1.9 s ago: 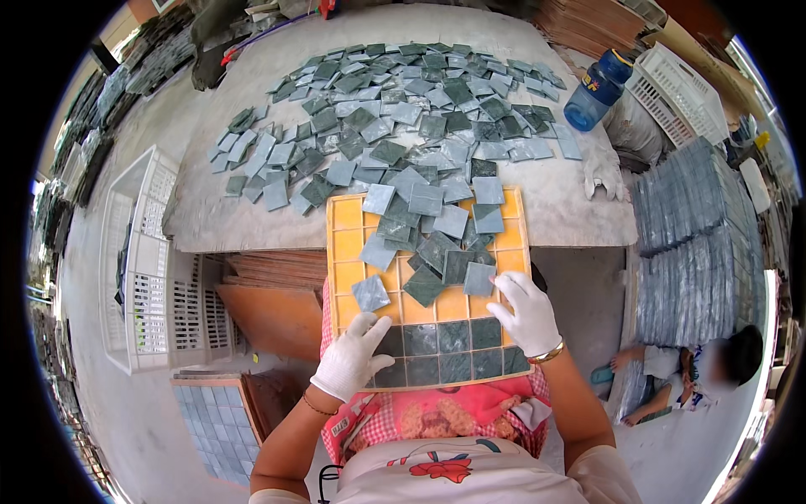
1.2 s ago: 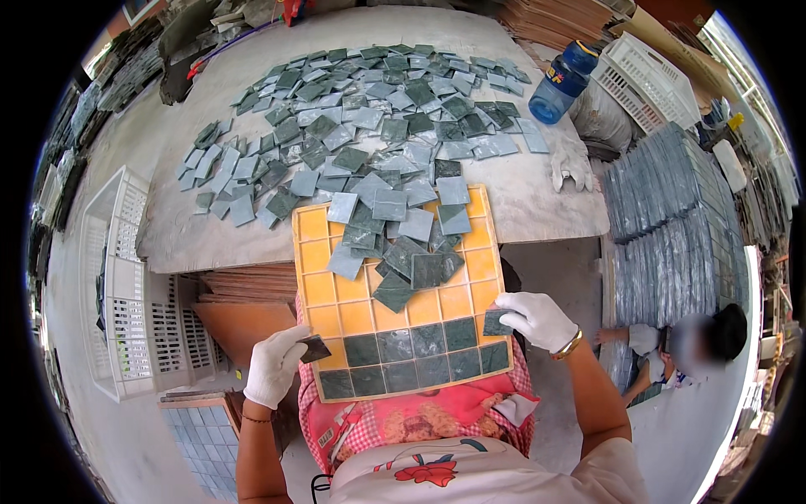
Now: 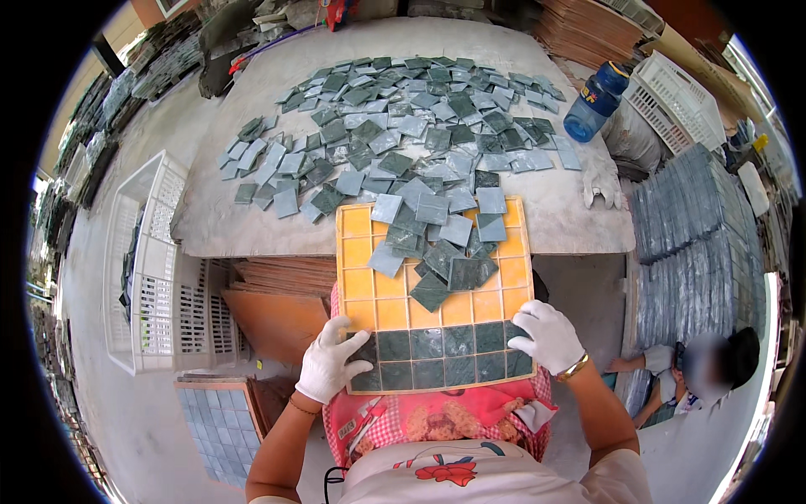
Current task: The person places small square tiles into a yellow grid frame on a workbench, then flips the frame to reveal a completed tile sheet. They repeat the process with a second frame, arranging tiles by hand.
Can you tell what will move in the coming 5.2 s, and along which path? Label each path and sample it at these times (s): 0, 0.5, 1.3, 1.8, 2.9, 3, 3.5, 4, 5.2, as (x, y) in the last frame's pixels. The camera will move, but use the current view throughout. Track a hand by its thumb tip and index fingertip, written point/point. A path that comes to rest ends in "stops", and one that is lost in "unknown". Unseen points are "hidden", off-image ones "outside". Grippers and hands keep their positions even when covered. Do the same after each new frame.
square green stone tile: (431, 291) (430, 292) (359, 319) hidden hidden hidden hidden (359, 314) (359, 314)
square green stone tile: (465, 273) (481, 274) (515, 304) (513, 300) hidden hidden hidden hidden hidden
square green stone tile: hidden hidden (484, 286) (484, 286) (482, 308) (481, 308) hidden hidden hidden
square green stone tile: hidden hidden (450, 258) (450, 258) (415, 277) (387, 297) (393, 314) hidden hidden
square green stone tile: hidden hidden (431, 274) (431, 274) (431, 274) (431, 274) (431, 274) (434, 279) (427, 311)
square green stone tile: hidden hidden hidden hidden (445, 255) (445, 255) (445, 255) (445, 254) (455, 308)
left hand: (366, 367)/(363, 335) (420, 310)/(426, 277) (357, 339)/(353, 307) (392, 317)/(385, 287) (407, 297)/(409, 259) (384, 319)/(384, 281) (390, 335)/(390, 307) (438, 296)/(422, 263) (416, 323)/(425, 297)
right hand: (514, 342)/(516, 317) (483, 292)/(485, 254) (519, 318)/(521, 296) (506, 313)/(512, 285) (488, 317)/(487, 298) (489, 320)/(488, 298) (456, 296)/(470, 266) (446, 273)/(458, 240) (455, 281)/(449, 254)

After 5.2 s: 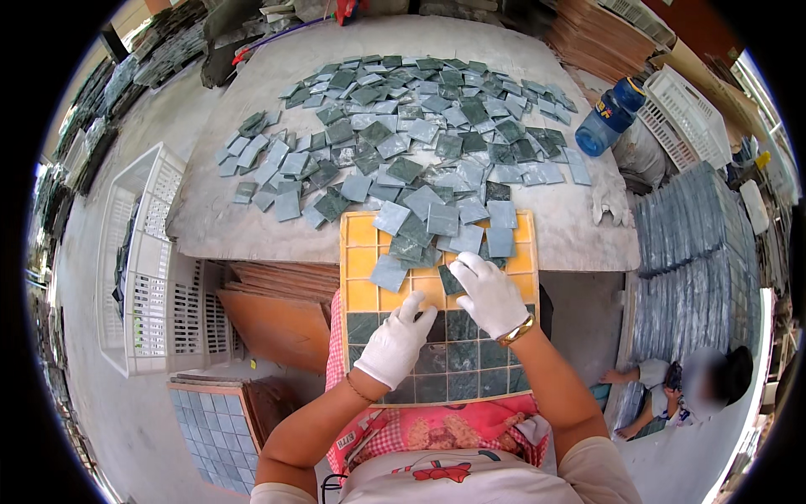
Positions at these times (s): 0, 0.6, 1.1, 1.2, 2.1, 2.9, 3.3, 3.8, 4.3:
square green stone tile: (452, 278) (485, 276) (477, 286) (468, 289) (459, 293) stops
square green stone tile: (389, 272) (387, 274) (402, 302) (416, 310) (427, 294) stops
square green stone tile: hidden hidden hidden hidden (401, 250) (401, 250) (392, 251) (396, 256) (361, 285)
left hand: (419, 337)/(429, 311) (378, 288)/(361, 258) (388, 306)/(394, 296) (405, 304)/(410, 294) (395, 284)/(385, 253) (399, 278)/(380, 240) (401, 268)/(385, 241) (401, 272)/(385, 236) (362, 301)/(347, 271)
right hand: (460, 296)/(455, 269) (481, 300)/(487, 261) (476, 308)/(479, 269) (468, 308)/(469, 270) (500, 268)/(510, 240) (464, 371)/(459, 342) (476, 271)/(496, 230) (501, 308)/(513, 286) (462, 341)/(464, 286)

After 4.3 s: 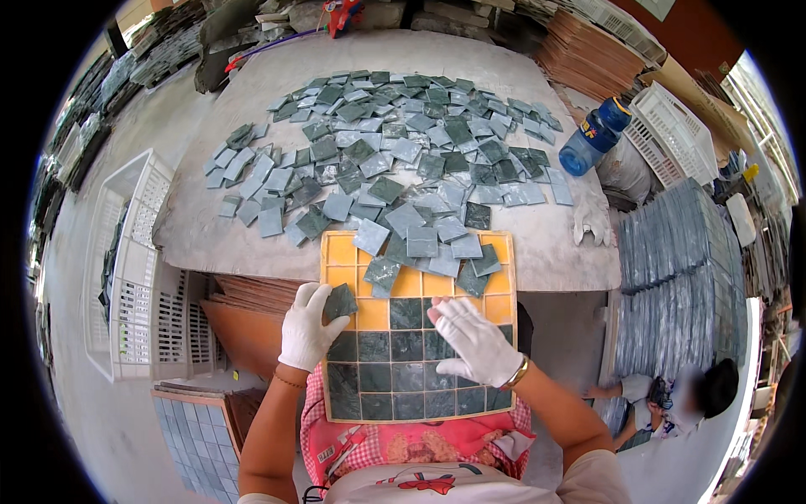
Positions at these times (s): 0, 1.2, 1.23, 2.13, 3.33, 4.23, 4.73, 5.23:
square green stone tile: (340, 302) (355, 320) (357, 320) (372, 315) stops
square green stone tile: (485, 261) (491, 257) (490, 266) (463, 325) (468, 311) stops
square green stone tile: (382, 273) (382, 273) (382, 273) (382, 273) (366, 271) (341, 316) stops
square green stone tile: (472, 280) (472, 280) (472, 280) (472, 280) (488, 268) (496, 308) stops
square green stone tile: hidden hidden hidden hidden hidden (466, 250) (449, 223) (470, 272)
left hand: (341, 318)/(327, 288) (355, 341)/(350, 304) (357, 342)/(353, 304) (366, 336)/(363, 306) (367, 290)/(351, 265) (334, 336)/(334, 306) (383, 286)/(374, 264) (127, 260)/(109, 238)
right hand: (439, 359)/(442, 306) (492, 280)/(499, 249) (495, 286)/(499, 254) (465, 337)/(468, 314) (484, 283)/(496, 251) (498, 328)/(498, 309) (445, 280)/(450, 243) (480, 282)/(483, 264)

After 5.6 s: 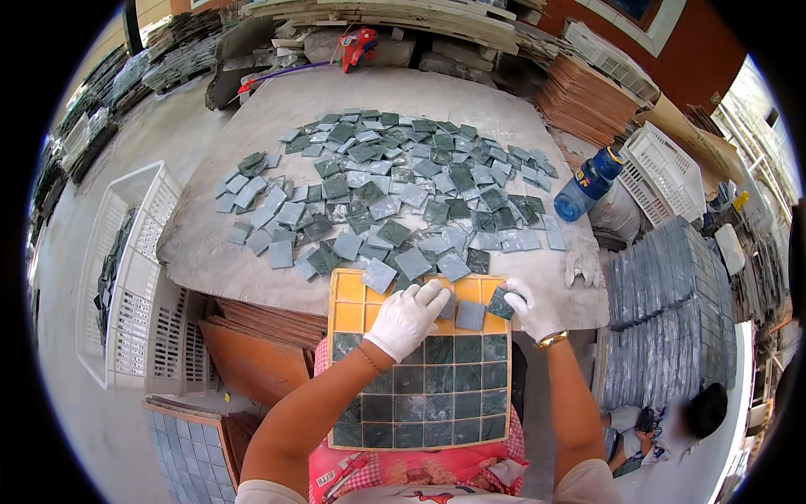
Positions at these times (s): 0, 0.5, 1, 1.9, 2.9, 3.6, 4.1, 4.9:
square green stone tile: (502, 302) (495, 309) (501, 322) stops
square green stone tile: (445, 304) (400, 321) (345, 320) (351, 317) hidden (349, 313) stops
square green stone tile: (407, 289) (407, 289) (407, 289) (407, 289) (410, 293) (402, 307) (400, 307) (378, 316)
left hand: (427, 322)/(436, 295) (392, 343)/(390, 305) (340, 343)/(338, 309) (346, 335)/(348, 309) (395, 305)/(399, 279) (396, 331)/(398, 296) (399, 327)/(398, 292) (374, 331)/(379, 301)
right hand: (505, 297)/(503, 287) (491, 327)/(494, 297) (501, 338)/(502, 311) (492, 331)/(492, 317) (482, 305)/(480, 297) (476, 319)/(480, 301) (439, 309)/(450, 286) (450, 311)/(461, 299)

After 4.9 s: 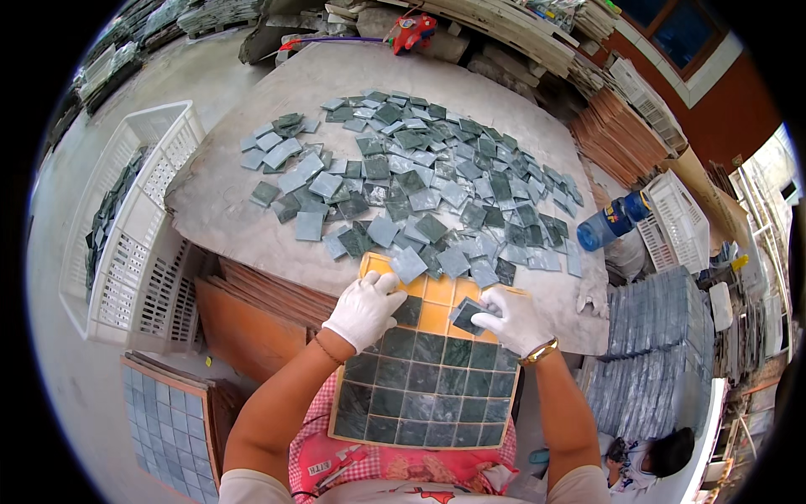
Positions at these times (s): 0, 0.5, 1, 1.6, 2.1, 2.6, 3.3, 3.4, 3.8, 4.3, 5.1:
square green stone tile: (407, 310) (349, 363) (133, 245) hidden hidden hidden hidden hidden hidden hidden hidden
square green stone tile: (470, 316) (410, 308) stops
square green stone tile: (408, 265) (408, 265) (408, 265) (414, 263) (435, 316) stops
square green stone tile: hidden hidden hidden (470, 260) (449, 319) (455, 325) stops
square green stone tile: hidden hidden hidden hidden (449, 260) (452, 260) (456, 293) (464, 292) (492, 299) stops
left hand: (391, 323)/(401, 293) (344, 357)/(353, 348) (130, 250)/(134, 242) (410, 282)/(406, 248) (422, 320)/(430, 297) (440, 299)/(448, 272) (451, 313)/(456, 278) (457, 311)/(463, 276) (480, 316)/(491, 284) (471, 301)/(478, 281) (425, 283)/(417, 250)
right hand: (474, 316)/(484, 306) (416, 308)/(419, 293) (419, 324)/(425, 294) (462, 267)/(468, 255) (464, 317)/(465, 304) (465, 292)/(483, 273) (486, 325)/(485, 311) (482, 334)/(482, 318) (513, 323)/(518, 306) (503, 272)/(508, 259) (502, 231)/(505, 225)

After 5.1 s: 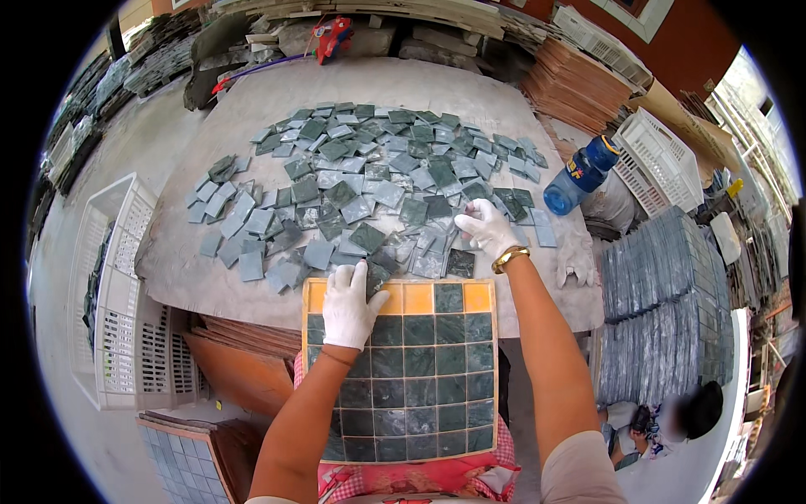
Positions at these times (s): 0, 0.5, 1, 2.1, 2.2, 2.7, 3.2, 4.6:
square dark stone tile: (461, 263) (458, 261) (481, 253) (480, 297) (480, 297) (480, 297) (480, 297) hidden
square green stone tile: (374, 277) (371, 279) (373, 280) (311, 285) (321, 295) (381, 296) (388, 298) (402, 295)
square green stone tile: (366, 238) (366, 238) (366, 238) (369, 236) (366, 234) (397, 242) (416, 235) hidden
left hand: (380, 294)/(362, 262) (383, 294)/(364, 263) (384, 294)/(364, 263) (322, 301)/(307, 270) (329, 312)/(317, 277) (386, 313)/(382, 277) (387, 312)/(386, 277) (308, 284)/(297, 260)
right hand: (450, 220)/(457, 211) (459, 274)/(465, 245) (487, 247)/(484, 236) (368, 253)/(382, 225) (369, 246)/(383, 223) (390, 251)/(402, 229) (422, 233)/(422, 221) (359, 251)/(361, 233)

